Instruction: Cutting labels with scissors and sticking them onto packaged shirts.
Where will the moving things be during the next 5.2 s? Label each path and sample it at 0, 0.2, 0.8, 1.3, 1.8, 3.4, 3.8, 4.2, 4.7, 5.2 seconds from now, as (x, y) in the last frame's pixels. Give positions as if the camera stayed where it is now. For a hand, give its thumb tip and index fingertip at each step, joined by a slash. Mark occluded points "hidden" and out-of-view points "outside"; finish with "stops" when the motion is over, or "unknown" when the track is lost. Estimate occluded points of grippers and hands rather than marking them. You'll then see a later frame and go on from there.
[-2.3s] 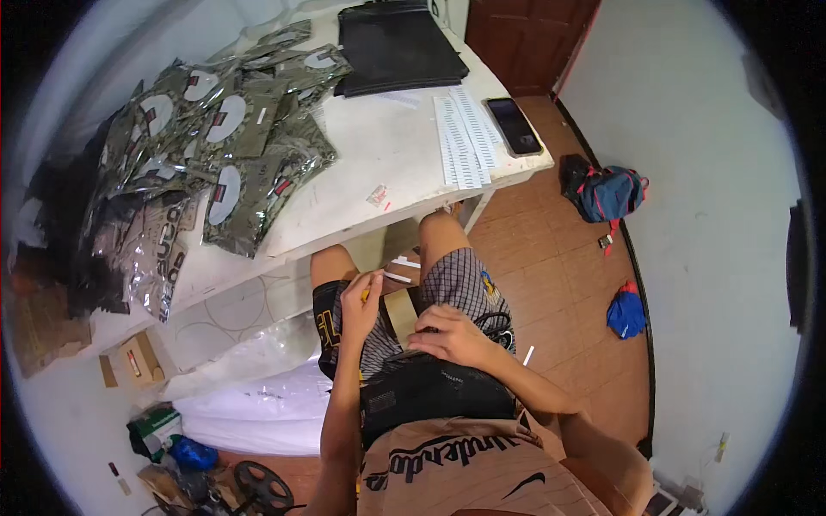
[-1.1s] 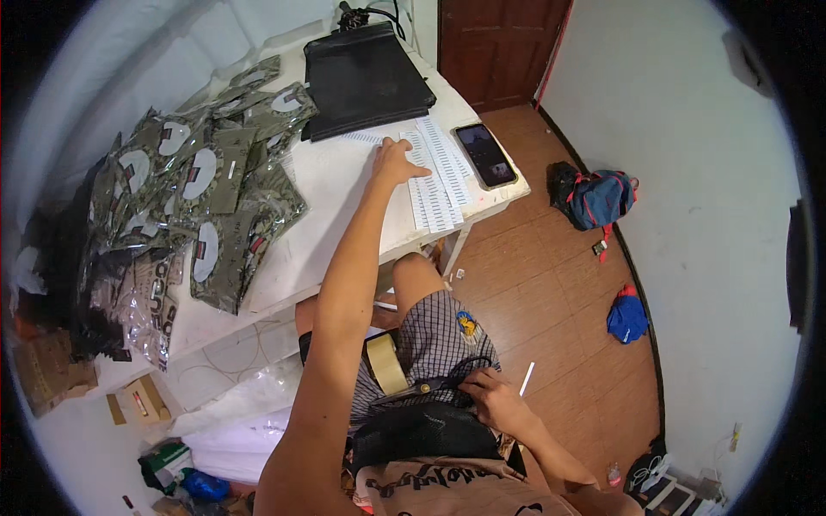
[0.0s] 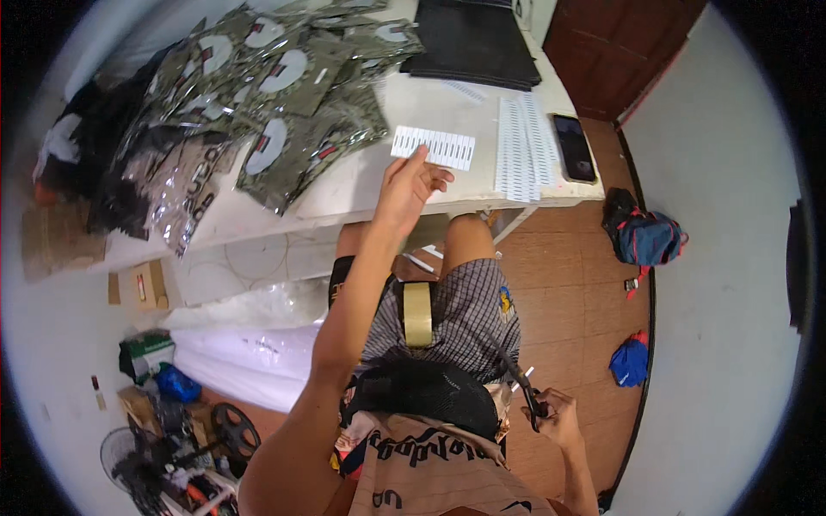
black-handled scissors: (524, 384) (513, 351) (464, 313) (462, 312) (462, 312) (460, 309) (458, 305) (453, 318) stops
short strip of white labels: (434, 147) (411, 176) (359, 225) (380, 237) (379, 241) (382, 239) (380, 240) (364, 256) (359, 262) (361, 265)
left hand: (421, 147)/(434, 153) (397, 179)/(426, 184) (350, 231)/(389, 210) (375, 240)/(410, 224) (377, 243)/(413, 229) (373, 243)/(409, 228) (373, 243)/(408, 230) (351, 259)/(382, 229) (357, 260)/(394, 219) (371, 258)/(414, 226)
right hand: (528, 414)/(535, 405) (496, 384)/(508, 380) (451, 380)/(457, 359) (444, 379)/(460, 362) (440, 377)/(458, 361) (435, 371)/(459, 369) (435, 370)/(459, 368) (427, 383)/(464, 375) stops

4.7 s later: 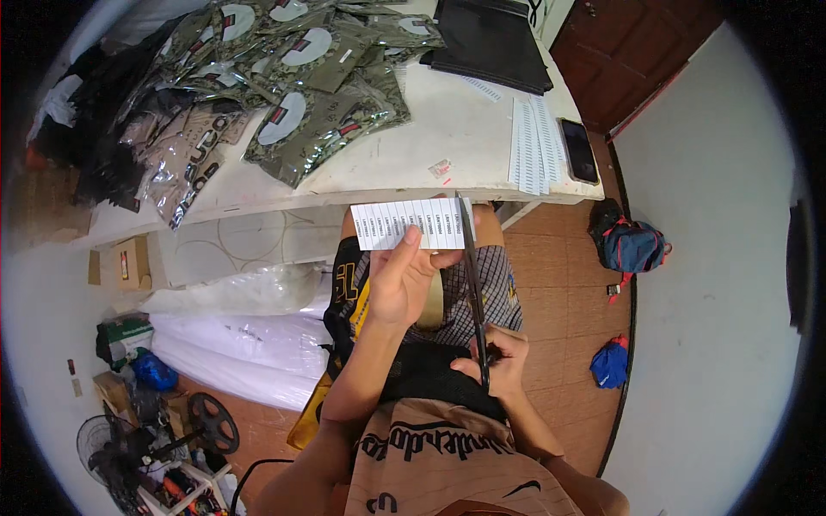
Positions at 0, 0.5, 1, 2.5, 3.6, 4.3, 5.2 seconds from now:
black-handled scissors: (475, 297) (473, 299) (466, 306) (480, 134) (472, 131) stops
short strip of white labels: (409, 223) (413, 226) (401, 212) (507, 142) stops
small white cut label: (469, 222) (470, 220) hidden (425, 135) (317, 185) (401, 176) (409, 193)
packaged camouflage shirt: (320, 126) (320, 126) (320, 126) (320, 126) (325, 133) (398, 143) (412, 148)
left hand: (402, 224)/(433, 190) (416, 223)/(456, 198) (410, 212)/(426, 196) (425, 142)/(424, 130) (302, 190)/(301, 188) (400, 176)/(403, 176) (419, 123)/(418, 114)
right hand: (447, 365)/(481, 357) (449, 362)/(480, 357) (447, 356)/(476, 358) (483, 169)/(492, 169) (385, 157)/(362, 138) (435, 203)/(418, 164) (403, 221)/(411, 186)

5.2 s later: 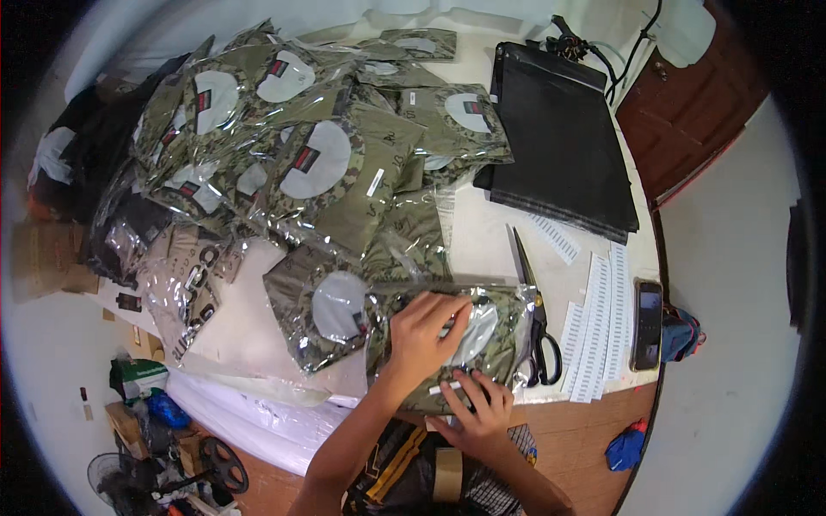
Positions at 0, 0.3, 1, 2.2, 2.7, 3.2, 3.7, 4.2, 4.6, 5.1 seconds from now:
packaged camouflage shirt: (454, 123) (454, 123) (454, 123) (445, 109) (448, 112) (449, 113) (433, 119) (422, 130) stops
left hand: (464, 310)/(465, 299) (466, 316)/(466, 306) (438, 272)/(438, 255) (373, 144)/(353, 126) (372, 146)/(353, 131) (373, 146)/(354, 132) (358, 143)/(337, 125) (349, 145)/(328, 127) stops
right hand: (431, 418)/(444, 386) (428, 424)/(443, 394) (475, 312)/(477, 298) (479, 173)/(463, 158) (473, 179)/(460, 164) (476, 179)/(459, 161) (368, 142)/(363, 128) (347, 140)/(347, 130) (348, 139)/(348, 130) (358, 139)/(361, 134)

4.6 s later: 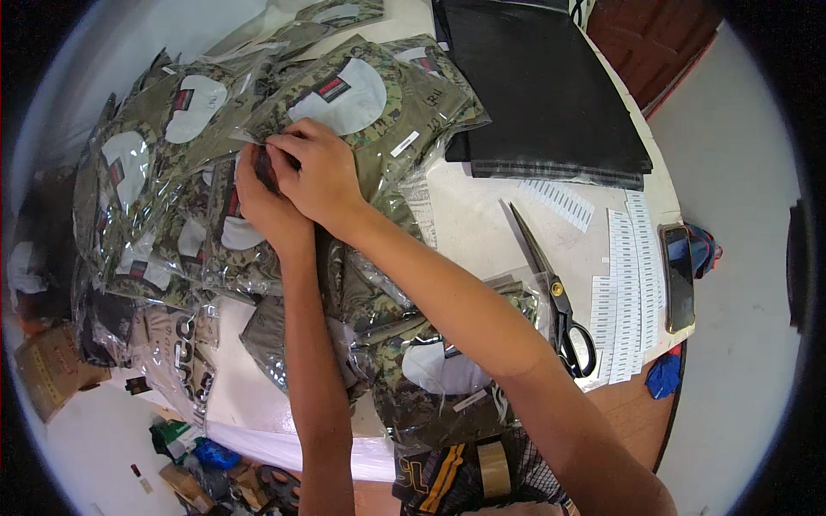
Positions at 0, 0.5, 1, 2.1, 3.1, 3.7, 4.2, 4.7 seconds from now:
black-handled scissors: (559, 299) (559, 299) (559, 299) (559, 299) (559, 299) (559, 299) (559, 299) (561, 245)
packaged camouflage shirt: (445, 372) (445, 372) (445, 372) (445, 372) (445, 372) (457, 364) (467, 371) (489, 376)
packaged camouflage shirt: (359, 111) (362, 107) (385, 102) stops
packaged camouflage shirt: (206, 112) (206, 112) (213, 108) (207, 88) (197, 142) (197, 142) (197, 142) hidden
left hand: (285, 156)/(254, 144) (288, 157)/(246, 144) (302, 151)/(263, 140) (301, 149)/(273, 139) (315, 178)/(274, 156) (493, 403)/(462, 377) (483, 392)/(472, 367) (493, 377)/(486, 346)
right hand: (277, 152)/(274, 140) (290, 147)/(292, 139) (267, 84)/(283, 76) (290, 79)/(289, 63) (602, 349)/(602, 335) (533, 428)/(535, 418) (517, 389)/(525, 371) (565, 286)/(574, 268)

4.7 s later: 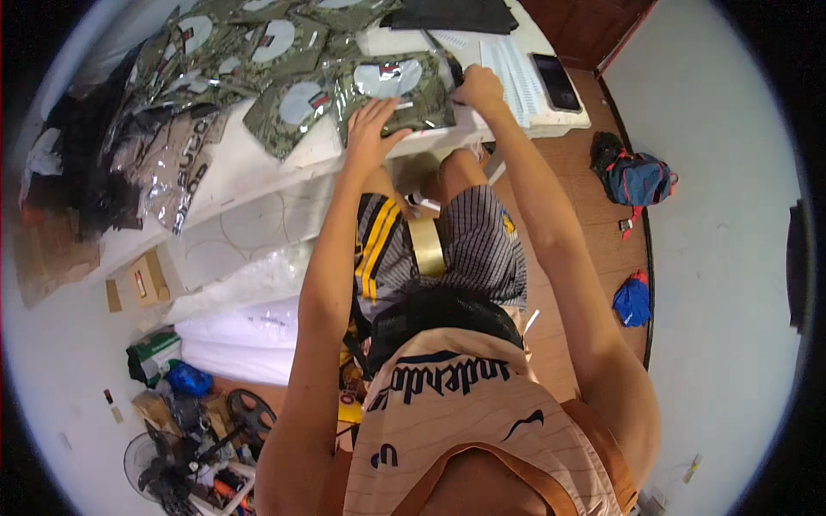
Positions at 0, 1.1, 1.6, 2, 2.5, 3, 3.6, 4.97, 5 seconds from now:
black-handled scissors: (454, 67) (513, 261) (514, 276) (509, 256) (495, 234) (485, 236) (493, 252) (501, 292) (499, 291)
piece of clear tape: hidden hidden hidden hidden hidden hidden (435, 271) (384, 224) (383, 222)
left hand: (410, 132)/(398, 99) (423, 249)/(424, 253) (420, 246)/(422, 261) (423, 252)/(423, 269) (423, 256)/(421, 274) (423, 259)/(421, 275) (430, 274)/(426, 285) (371, 237)/(374, 245) (370, 235)/(373, 243)
right hand: (461, 88)/(469, 82) (549, 286)/(544, 290) (550, 289)/(549, 292) (548, 261)/(547, 264) (530, 230)/(534, 233) (521, 234)/(525, 234) (528, 255)/(532, 248) (536, 304)/(522, 287) (534, 305)/(520, 288)

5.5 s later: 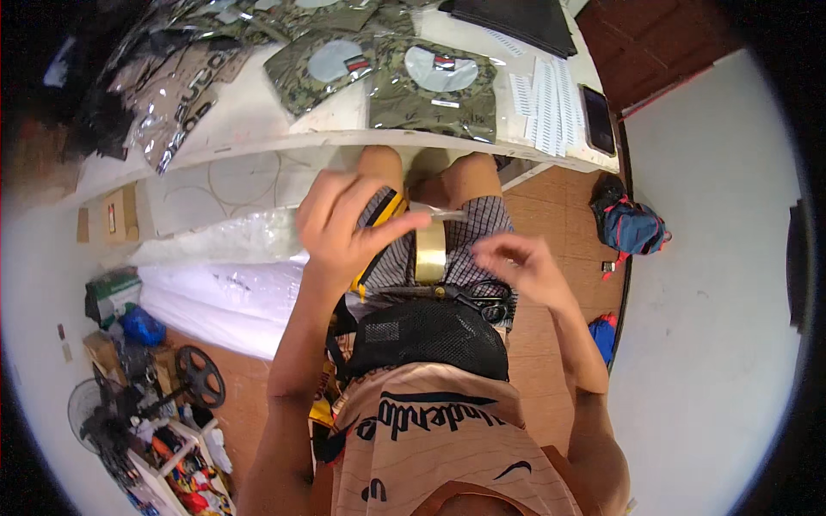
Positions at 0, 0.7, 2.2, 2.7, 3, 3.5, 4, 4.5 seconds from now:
piece of clear tape: (443, 214) (461, 262) (451, 115) (446, 108) (445, 110) (445, 112) (444, 110) (442, 117)
left hand: (422, 214)/(380, 187) (439, 261)/(417, 229) (441, 120)/(440, 121) (435, 107)/(428, 114) (435, 109)/(428, 114) (435, 108)/(426, 113) stops
right hand: (481, 263)/(478, 251) (469, 249)/(458, 243) (461, 110)/(463, 112) (458, 105)/(462, 105) (455, 109)/(461, 109) (454, 110)/(459, 109) (454, 108)/(458, 108) (451, 117)/(455, 114)

